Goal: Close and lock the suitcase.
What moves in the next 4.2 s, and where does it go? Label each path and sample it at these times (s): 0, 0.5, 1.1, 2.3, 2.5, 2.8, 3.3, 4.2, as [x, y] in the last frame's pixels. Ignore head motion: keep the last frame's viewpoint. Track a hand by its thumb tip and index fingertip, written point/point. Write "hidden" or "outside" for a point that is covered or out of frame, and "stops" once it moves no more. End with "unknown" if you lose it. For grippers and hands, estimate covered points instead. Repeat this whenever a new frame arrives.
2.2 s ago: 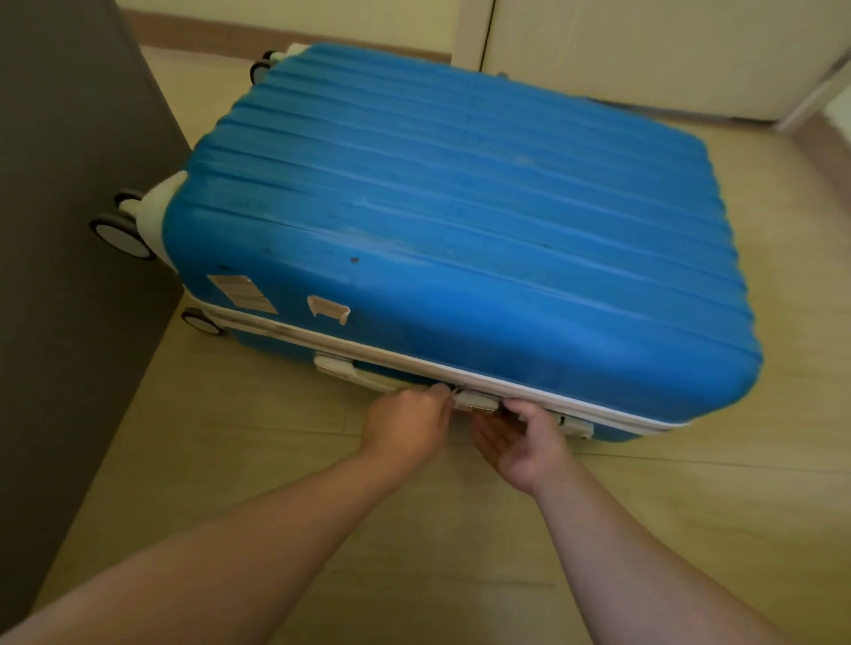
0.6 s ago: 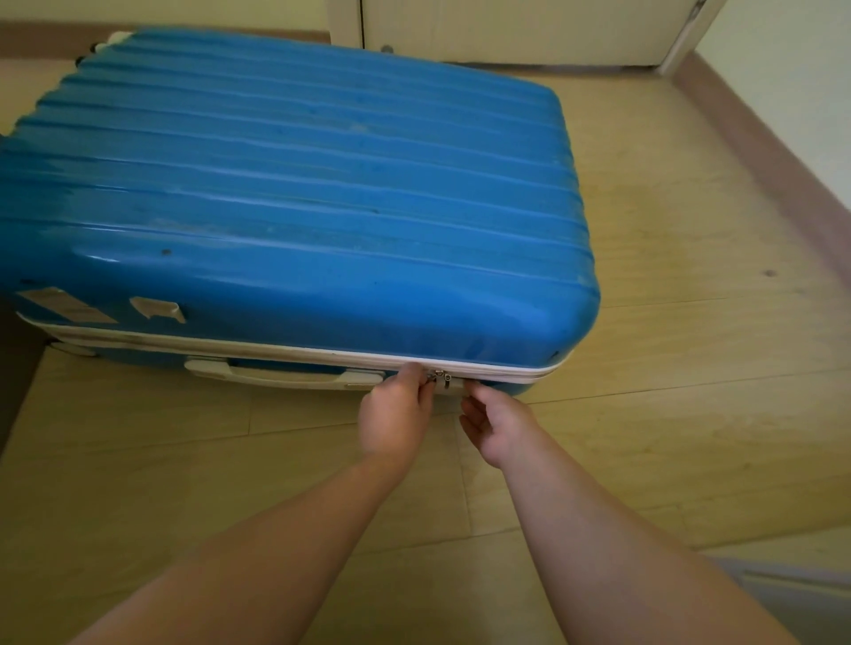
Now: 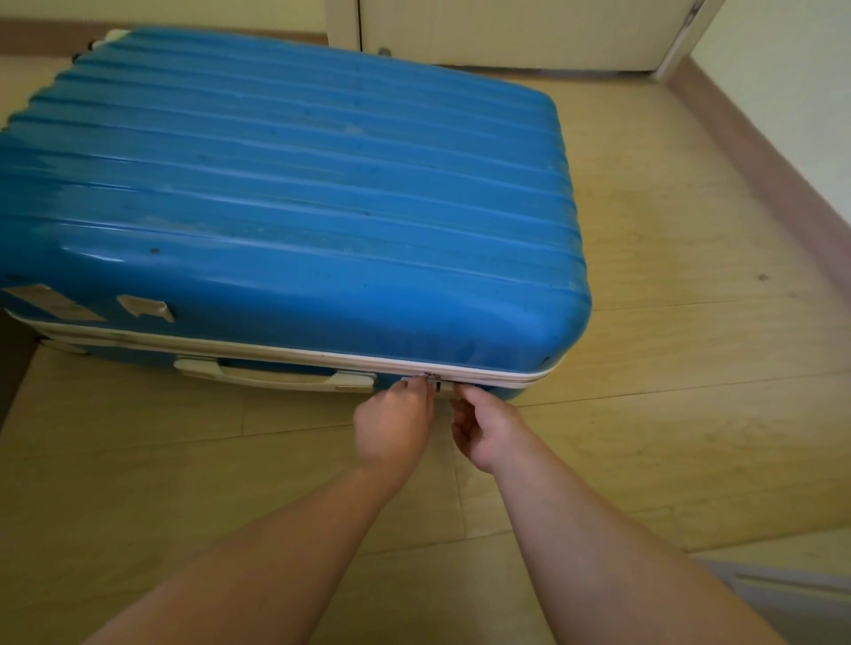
left hand: [419, 401]/[416, 415] [427, 408]/[420, 416] [424, 388]/[416, 404] [424, 379]/[417, 394] [419, 392]/[414, 403] [420, 390]/[411, 398] [428, 377]/[415, 399] [427, 393]/[409, 398]
right hand: [446, 382]/[448, 391] [432, 381]/[425, 386] [429, 382]/[422, 385] [433, 377]/[424, 381] [430, 378]/[432, 383] [432, 381]/[425, 382] [430, 379]/[437, 378] [434, 377]/[441, 377]

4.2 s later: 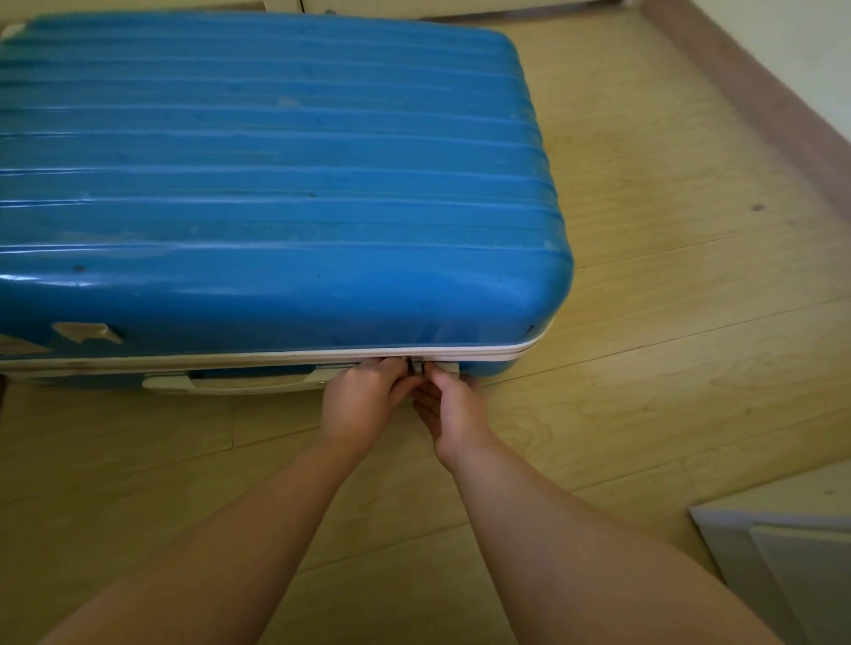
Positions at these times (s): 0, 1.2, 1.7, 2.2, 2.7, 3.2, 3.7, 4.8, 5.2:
left hand: [415, 380]/[397, 388] [411, 387]/[374, 392] [412, 370]/[406, 381] [406, 365]/[403, 375] [408, 367]/[403, 384] [404, 384]/[392, 375] [408, 364]/[402, 379] [402, 380]/[398, 399] [403, 380]/[402, 396]

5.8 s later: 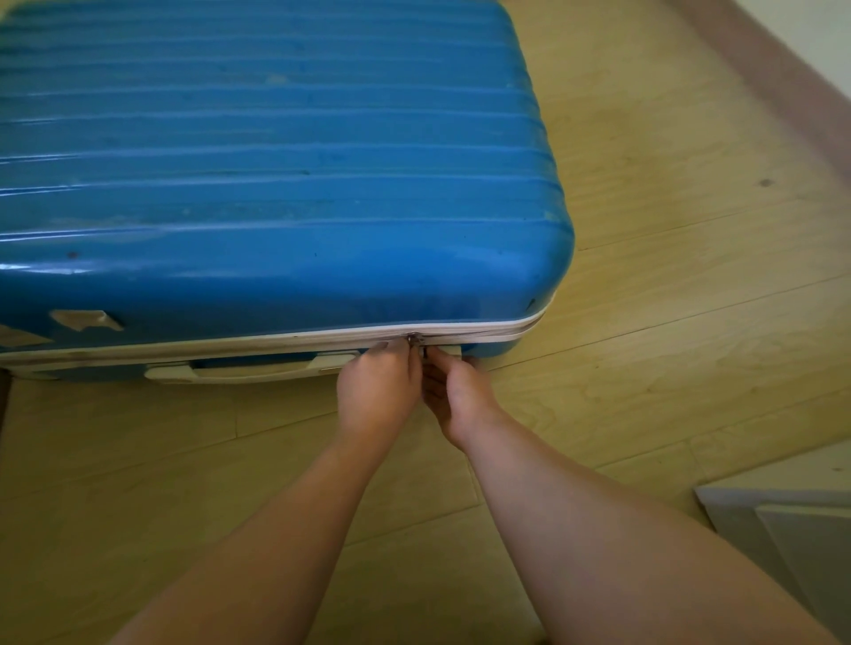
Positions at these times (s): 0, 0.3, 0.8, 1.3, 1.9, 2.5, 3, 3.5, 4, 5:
blue hard-shell suitcase: [263, 178] [263, 178] [263, 178] [263, 178] [263, 178] [263, 178] [263, 178] [220, 199] [239, 203] [231, 282]
left hand: [408, 351]/[400, 374] [409, 336]/[401, 355] [412, 334]/[398, 350] [417, 340]/[402, 356] [412, 334]/[398, 352] [369, 376]/[354, 385] [373, 355]/[345, 383] [466, 217]/[451, 154] [526, 200]/[484, 149] [583, 233]/[551, 170]
right hand: [422, 350]/[422, 346] [420, 348]/[423, 344] [421, 351]/[429, 348] [419, 353]/[416, 350] [430, 353]/[435, 353] [383, 376]/[392, 392] [470, 395]/[454, 393] [500, 279]/[491, 288] [495, 285]/[494, 296] [558, 256]/[540, 246]

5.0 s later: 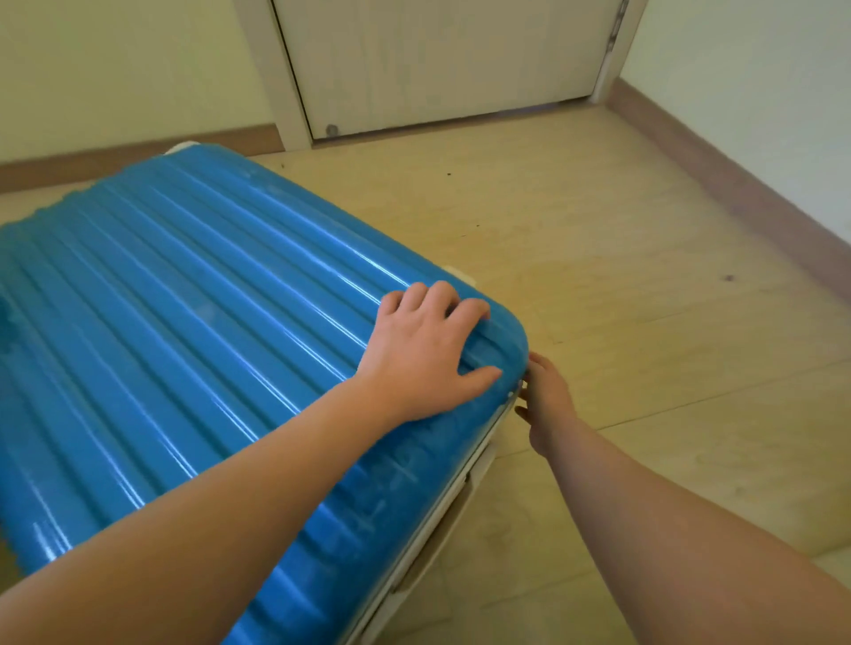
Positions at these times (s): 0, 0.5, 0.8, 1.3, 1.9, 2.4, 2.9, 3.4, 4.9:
blue hard-shell suitcase: [219, 392] [226, 380] [242, 361] [249, 352] [261, 355] [252, 377] [212, 392] [205, 382] [219, 350]
left hand: [513, 364]/[492, 302] [521, 343]/[508, 293] [515, 309]/[500, 294] [479, 293]/[477, 307] [480, 279]/[472, 303] [486, 279]/[482, 268] [470, 518]/[488, 383] [489, 475]/[502, 353] [389, 498]/[431, 375]
right hand: [518, 363]/[503, 353] [490, 326]/[474, 333] [471, 320]/[458, 327] [467, 333]/[467, 341] [530, 374]/[524, 379] [518, 429]/[517, 443] [535, 376]/[533, 380] [516, 427]/[515, 426] [542, 429]/[532, 422]

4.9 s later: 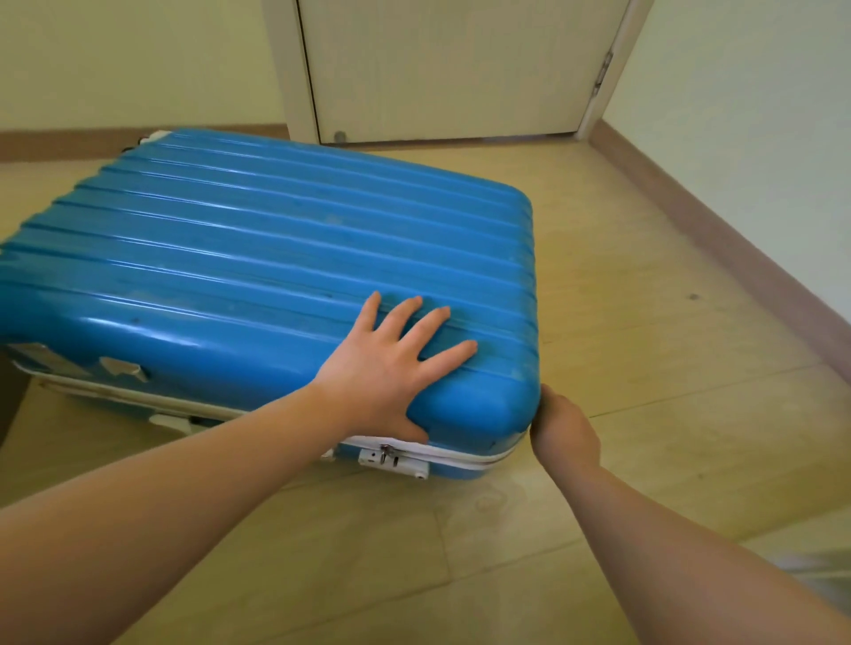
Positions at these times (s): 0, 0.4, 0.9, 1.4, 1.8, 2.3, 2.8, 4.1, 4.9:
blue hard-shell suitcase: [286, 295] [311, 279] [305, 279] [286, 280] [308, 279] stops
left hand: [411, 452]/[456, 342] [442, 410]/[468, 314] [466, 394]/[495, 297] [416, 387]/[451, 288] [433, 385]/[468, 288] [464, 377]/[488, 281] [462, 379]/[487, 284] [459, 377]/[485, 287] [447, 377]/[477, 279]
right hand: [542, 405]/[532, 400] [565, 406]/[548, 397] [535, 435]/[524, 426] [515, 441]/[504, 455] [440, 423]/[438, 424] [463, 410]/[465, 410] [474, 415]/[469, 435] [460, 406]/[462, 424] [436, 412]/[442, 423]

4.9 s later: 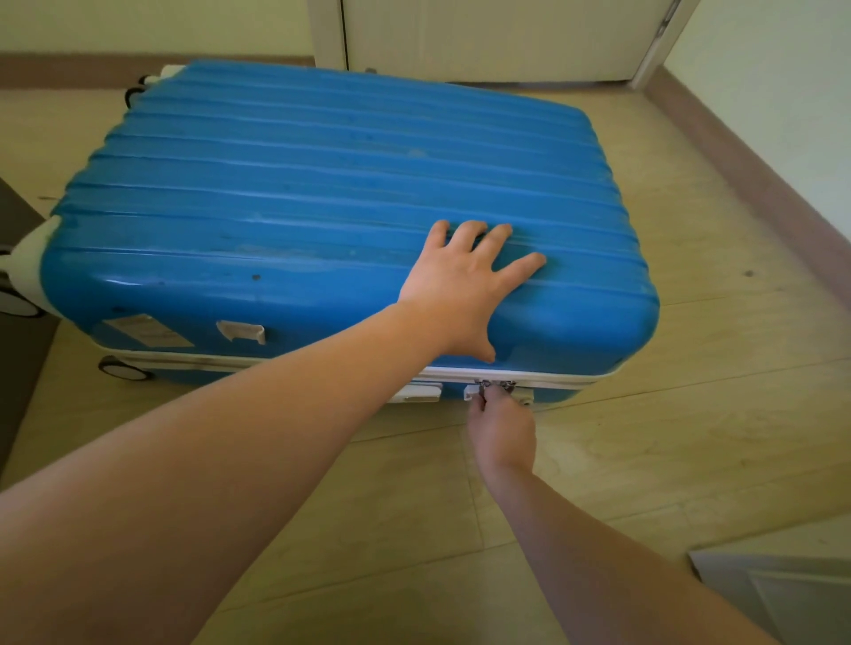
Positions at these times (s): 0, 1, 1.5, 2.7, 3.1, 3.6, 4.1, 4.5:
blue hard-shell suitcase: [366, 233] [366, 233] [366, 233] [366, 233] [366, 233] [381, 246] [336, 210] hidden
left hand: [501, 348]/[544, 241] [496, 341]/[542, 247] [499, 350]/[544, 244] [475, 346]/[541, 247] [548, 278]/[529, 214] [563, 283]/[551, 225] [552, 261]/[500, 196] unknown
right hand: [480, 382]/[483, 393] [487, 377]/[492, 388] [486, 381]/[485, 400] [494, 407]/[496, 430] [595, 405]/[582, 396] [578, 329]/[560, 336] [556, 361]/[545, 391] unknown

